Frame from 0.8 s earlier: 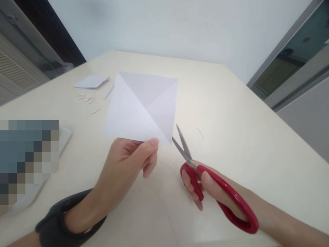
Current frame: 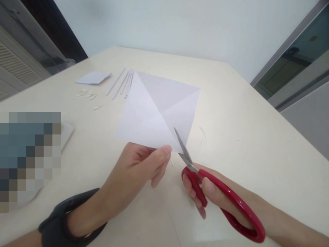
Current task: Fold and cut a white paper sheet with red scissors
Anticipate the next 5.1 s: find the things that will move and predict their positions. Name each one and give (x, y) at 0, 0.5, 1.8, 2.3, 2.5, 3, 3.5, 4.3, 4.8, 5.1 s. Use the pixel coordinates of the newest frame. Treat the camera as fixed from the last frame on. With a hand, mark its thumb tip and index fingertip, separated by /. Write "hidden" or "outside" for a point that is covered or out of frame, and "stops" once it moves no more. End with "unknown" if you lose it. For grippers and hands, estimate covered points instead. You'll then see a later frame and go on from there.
creased white paper square: (158, 113) (158, 114) (162, 117) (161, 119) (160, 118) (165, 121) (166, 123) (164, 123) (162, 126) (166, 129)
left hand: (166, 147)/(151, 183) (167, 146)/(152, 182) (168, 148)/(153, 182) (169, 149)/(152, 180) (170, 147)/(154, 179) (171, 150)/(153, 181) (173, 155)/(156, 184) (174, 154)/(156, 182) (169, 149)/(152, 180) (172, 151)/(157, 184)
right hand: (199, 176)/(196, 201) (198, 178)/(199, 204) (194, 177)/(204, 204) (194, 173)/(201, 201) (194, 174)/(200, 201) (198, 171)/(203, 204) (194, 175)/(200, 201) (189, 177)/(200, 201) (190, 178)/(202, 200) (193, 172)/(203, 199)

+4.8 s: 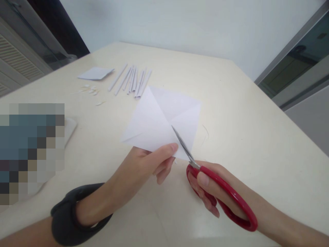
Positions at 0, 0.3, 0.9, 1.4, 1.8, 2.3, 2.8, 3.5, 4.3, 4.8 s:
creased white paper square: (165, 122) (169, 125) (169, 124) (168, 124) (168, 126) (171, 128) (172, 127) (172, 126) (177, 135) (175, 132)
left hand: (172, 145)/(155, 175) (175, 148)/(160, 180) (177, 149)/(160, 182) (178, 148)/(162, 182) (175, 143)/(156, 166) (177, 147)/(158, 175) (178, 147)/(158, 174) (178, 147)/(158, 175) (183, 153)/(161, 184) (181, 151)/(160, 182)
right hand: (193, 175)/(204, 197) (196, 168)/(205, 195) (194, 169)/(203, 197) (193, 168)/(201, 197) (190, 172)/(202, 196) (194, 170)/(203, 198) (191, 170)/(201, 198) (192, 171)/(203, 197) (194, 167)/(207, 207) (192, 172)/(199, 196)

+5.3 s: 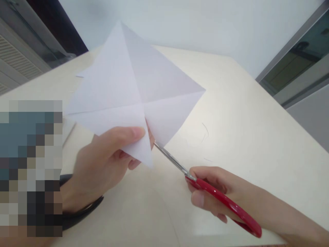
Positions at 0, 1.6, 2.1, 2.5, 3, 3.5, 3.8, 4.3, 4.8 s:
creased white paper square: (139, 97) (183, 152) (181, 148) (179, 146) (186, 139) (179, 141) (167, 129) (154, 119) (176, 133)
red-handled scissors: (198, 183) (226, 137) (225, 141) (227, 143) (227, 146) (220, 150) (222, 143) (210, 152) (217, 151)
right hand: (186, 200)/(203, 202) (207, 147)/(209, 155) (204, 152)/(210, 160) (202, 153)/(211, 164) (200, 155)/(209, 165) (194, 158)/(204, 171) (198, 158)/(204, 165) (192, 170)/(200, 176) (191, 173)/(204, 172)

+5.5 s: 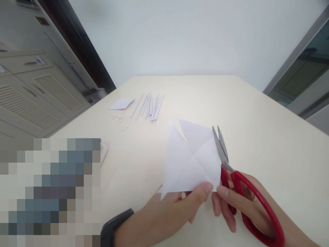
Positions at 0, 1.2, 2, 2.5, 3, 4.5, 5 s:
creased white paper square: (192, 156) (170, 136) (176, 140) (177, 138) stops
red-handled scissors: (232, 176) (229, 177) (222, 198) (221, 197) (222, 198) hidden (222, 198)
left hand: (207, 184)/(191, 221) (189, 161)/(191, 184) (193, 169)/(195, 195) (192, 172)/(196, 195) (194, 170)/(197, 192) (194, 172)/(197, 197) (193, 171)/(198, 196)
right hand: (212, 187)/(218, 211) (234, 174)/(226, 214) (227, 207)/(206, 223) (230, 226)/(209, 228) (234, 211)/(208, 228) unknown

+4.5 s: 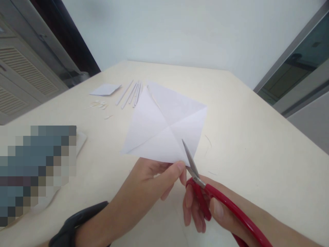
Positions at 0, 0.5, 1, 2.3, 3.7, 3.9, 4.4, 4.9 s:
creased white paper square: (168, 126) (166, 127) (161, 127) (161, 132) (165, 132) (167, 131) (170, 135) (170, 135)
left hand: (180, 162)/(181, 187) (179, 162)/(182, 187) (180, 162)/(181, 185) (181, 164)/(181, 187) (179, 157)/(178, 186) (177, 156)/(175, 185) (180, 158)/(173, 187) (181, 159)/(173, 188)

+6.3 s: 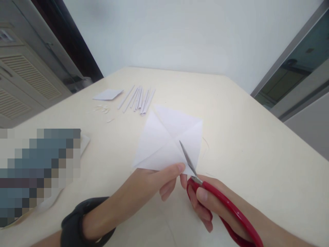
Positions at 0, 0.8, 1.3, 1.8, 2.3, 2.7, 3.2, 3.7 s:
creased white paper square: (171, 139) (171, 138) (172, 143) (174, 142) (178, 146) (177, 145) (175, 146) (178, 150)
left hand: (177, 167)/(169, 194) (176, 156)/(167, 183) (179, 161)/(155, 190) (179, 163)/(157, 190) (184, 166)/(160, 195) (183, 166)/(161, 192) (183, 166)/(160, 192) (186, 169)/(163, 199)
right hand: (195, 187)/(208, 219) (192, 190)/(204, 213) (194, 185)/(208, 219) (193, 188)/(206, 218) (199, 186)/(206, 221) (197, 187)/(203, 216) (195, 187)/(205, 218) (197, 183)/(198, 214)

